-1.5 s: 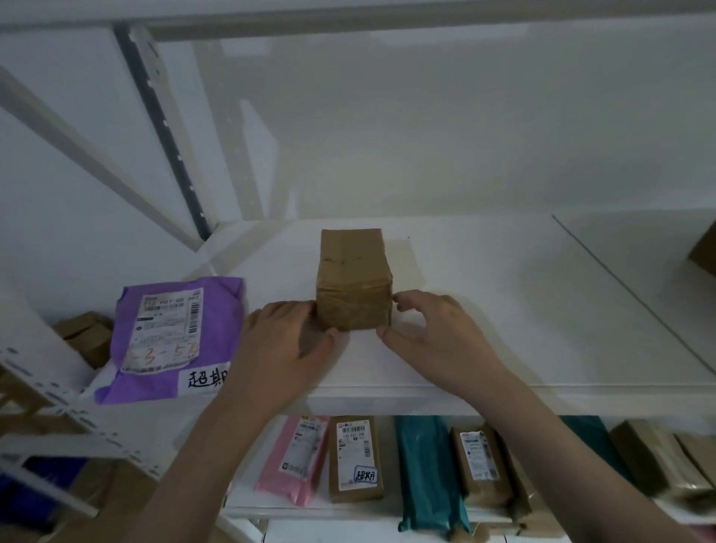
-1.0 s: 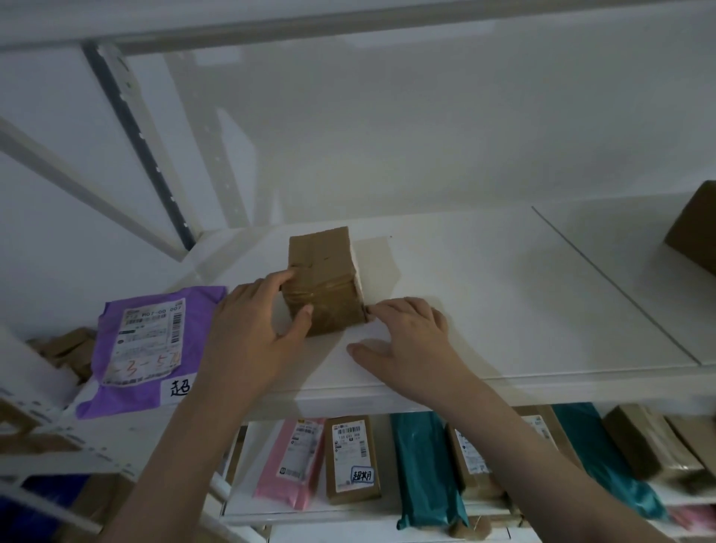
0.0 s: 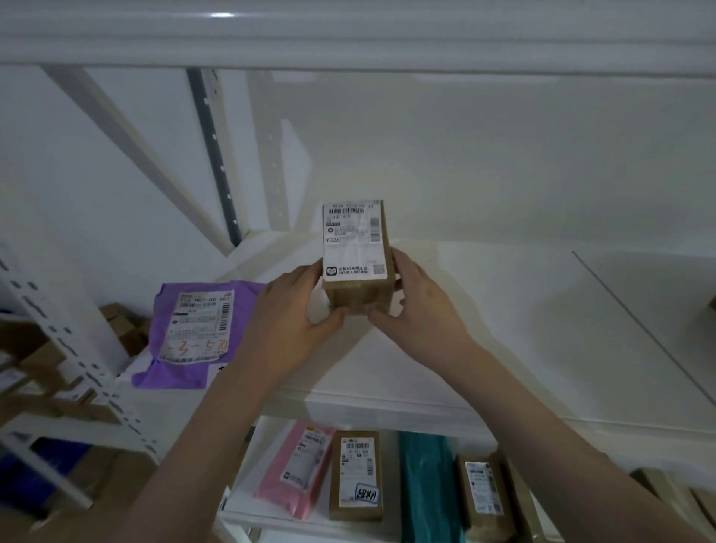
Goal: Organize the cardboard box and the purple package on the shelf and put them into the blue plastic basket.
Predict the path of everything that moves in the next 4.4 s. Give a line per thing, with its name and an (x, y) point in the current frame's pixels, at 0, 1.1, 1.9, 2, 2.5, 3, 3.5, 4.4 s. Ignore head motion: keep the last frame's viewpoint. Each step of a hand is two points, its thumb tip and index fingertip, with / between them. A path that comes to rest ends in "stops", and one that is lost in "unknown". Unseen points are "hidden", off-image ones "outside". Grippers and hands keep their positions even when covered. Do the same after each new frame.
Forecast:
small brown cardboard box with white label: (357, 253) (529, 312) (583, 320) stops
purple package with handwritten sticker: (199, 333) (199, 333) (199, 333) (199, 333) (199, 333) (199, 332) (191, 297) (352, 295)
left hand: (349, 308)/(336, 264) (530, 357)/(525, 313) (429, 338)/(418, 298) (359, 328)/(348, 293) (136, 376)/(138, 352) (164, 357)/(157, 349) (157, 351)/(154, 309) (326, 382)/(311, 299)
right hand: (364, 306)/(378, 249) (544, 353)/(564, 306) (538, 338)/(579, 282) (472, 332)/(499, 282) (221, 377)/(265, 354) (186, 378)/(256, 342) (177, 381)/(220, 300) (334, 392)/(390, 316)

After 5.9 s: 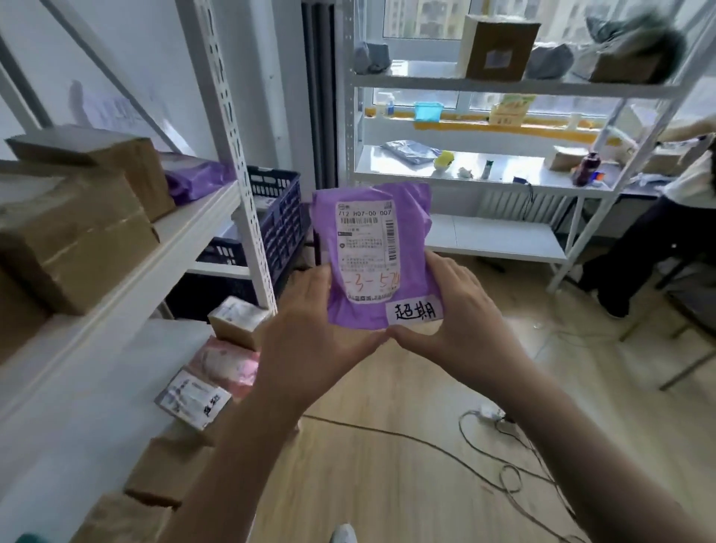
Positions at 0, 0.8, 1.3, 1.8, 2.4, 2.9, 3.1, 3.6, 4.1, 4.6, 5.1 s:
purple package with handwritten sticker: (375, 256) (324, 151) (263, 164) (246, 196) stops
left hand: (399, 333)/(345, 272) (348, 162)/(319, 155) (290, 170)/(264, 166) (267, 199)/(245, 197) (264, 202)/(247, 201) (273, 158)/(252, 154) (280, 154)/(258, 148) (316, 199)/(291, 197) (281, 272)/(248, 271) (216, 293)/(171, 303) (259, 330)/(223, 332)
right hand: (384, 331)/(410, 252) (340, 166)/(338, 142) (286, 166)/(276, 153) (266, 193)/(258, 186) (275, 188)/(263, 172) (282, 148)/(267, 132) (285, 148)/(271, 134) (305, 185)/(283, 169) (274, 253)/(243, 238) (229, 280)/(200, 259) (275, 292)/(255, 272)

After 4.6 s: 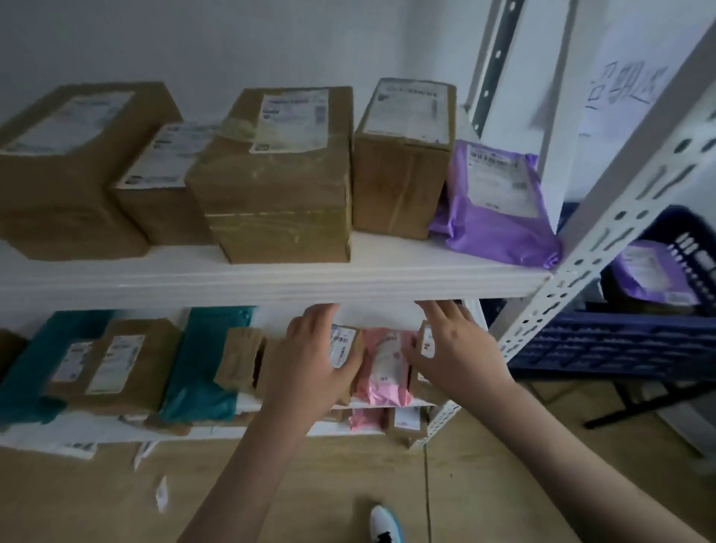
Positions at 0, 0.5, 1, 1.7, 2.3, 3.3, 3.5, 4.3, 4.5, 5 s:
small cardboard box with blue-and-white label: (425, 358) (425, 358) (425, 358) (425, 358) (435, 370) (427, 378) (433, 376) (435, 367) stops
left hand: (362, 342)/(337, 303) (373, 405)/(363, 361) (401, 420)/(393, 388) (432, 434)/(414, 404) (427, 414)/(411, 382) (421, 429)/(406, 383) (430, 421)/(417, 382) (383, 439)/(370, 406) (353, 451)/(344, 415) (366, 418)/(352, 386)
right hand: (403, 343)/(414, 296) (437, 404)/(457, 362) (452, 415)/(465, 399) (446, 429)/(459, 416) (437, 414)/(451, 400) (444, 425)/(454, 383) (447, 421)/(456, 391) (444, 436)/(447, 422) (424, 442)/(426, 424) (387, 427)/(405, 406)

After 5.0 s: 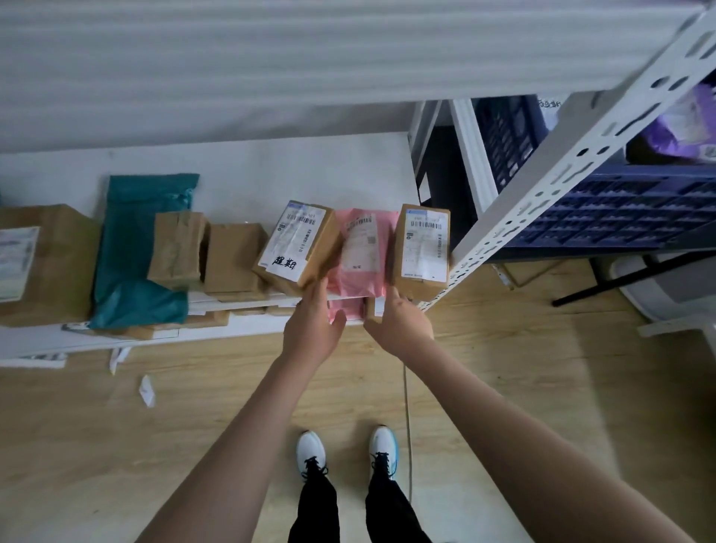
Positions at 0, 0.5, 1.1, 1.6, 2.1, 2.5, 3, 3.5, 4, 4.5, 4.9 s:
pink package with white label: (361, 251) (361, 244) (359, 236) (369, 185) (347, 190) (354, 191) (364, 235) (362, 257) (362, 250) stops
left hand: (343, 309)/(325, 275) (351, 282)/(333, 260) (361, 279)/(357, 262) (358, 257)/(338, 219) (325, 279)/(308, 243) (335, 284)/(314, 240) (362, 296)/(347, 271) (361, 300)/(351, 280) (333, 339)/(318, 308) (221, 345)/(205, 309) (209, 322)/(198, 281)
right hand: (368, 316)/(389, 293) (355, 295)/(371, 282) (363, 291)/(360, 280) (377, 262)/(381, 253) (379, 281)/(387, 263) (382, 282)/(393, 272) (387, 289)/(389, 288) (374, 302)/(381, 285) (390, 348)/(392, 324) (344, 323)/(348, 299) (314, 315)/(320, 291)

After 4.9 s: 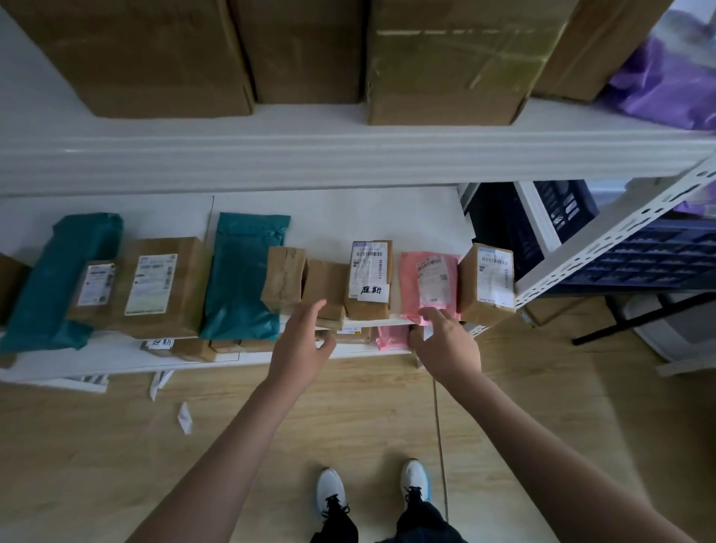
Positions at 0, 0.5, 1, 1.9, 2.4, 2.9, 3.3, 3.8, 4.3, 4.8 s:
small cardboard box with handwritten sticker: (369, 278) (369, 276) (391, 262) (407, 257) (484, 288) outside outside outside outside outside
left hand: (333, 333)/(323, 300) (357, 310)/(339, 284) (379, 305)/(372, 277) (386, 318)/(374, 264) (447, 341)/(447, 281) (683, 419)/(693, 347) outside outside outside outside/(712, 150)
right hand: (419, 330)/(419, 311) (382, 318)/(395, 285) (394, 304)/(401, 274) (410, 316)/(423, 266) (466, 345)/(488, 306) (712, 438)/outside outside outside outside outside

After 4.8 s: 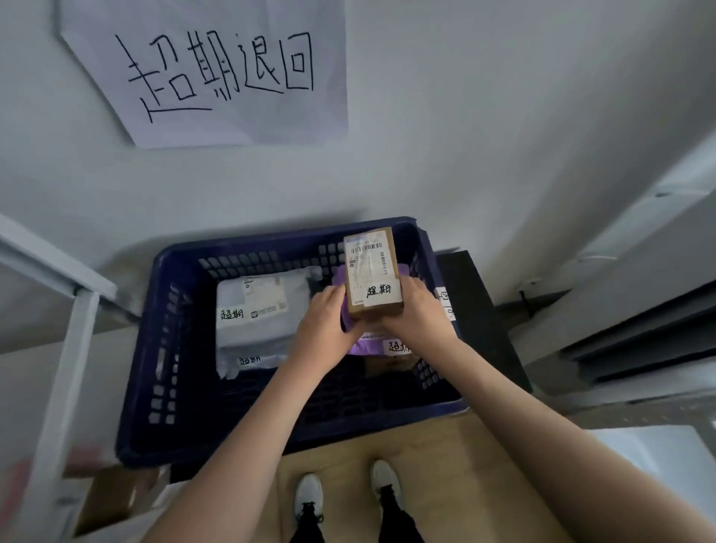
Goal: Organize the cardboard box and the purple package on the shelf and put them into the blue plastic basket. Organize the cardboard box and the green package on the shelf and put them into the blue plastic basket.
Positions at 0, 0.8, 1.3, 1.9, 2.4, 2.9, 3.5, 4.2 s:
small cardboard box with handwritten sticker: (373, 272) (378, 278) (372, 281) (402, 266) (406, 270) (373, 345) hidden hidden
left hand: (369, 322)/(356, 285) (367, 328)/(332, 275) (368, 324)/(344, 280) (394, 317)/(381, 272) (346, 331)/(313, 279) outside/(71, 500) outside outside
right hand: (370, 313)/(385, 283) (397, 319)/(415, 256) (384, 329)/(398, 271) (407, 307)/(418, 267) (386, 309)/(391, 251) (174, 505)/(175, 420) outside outside

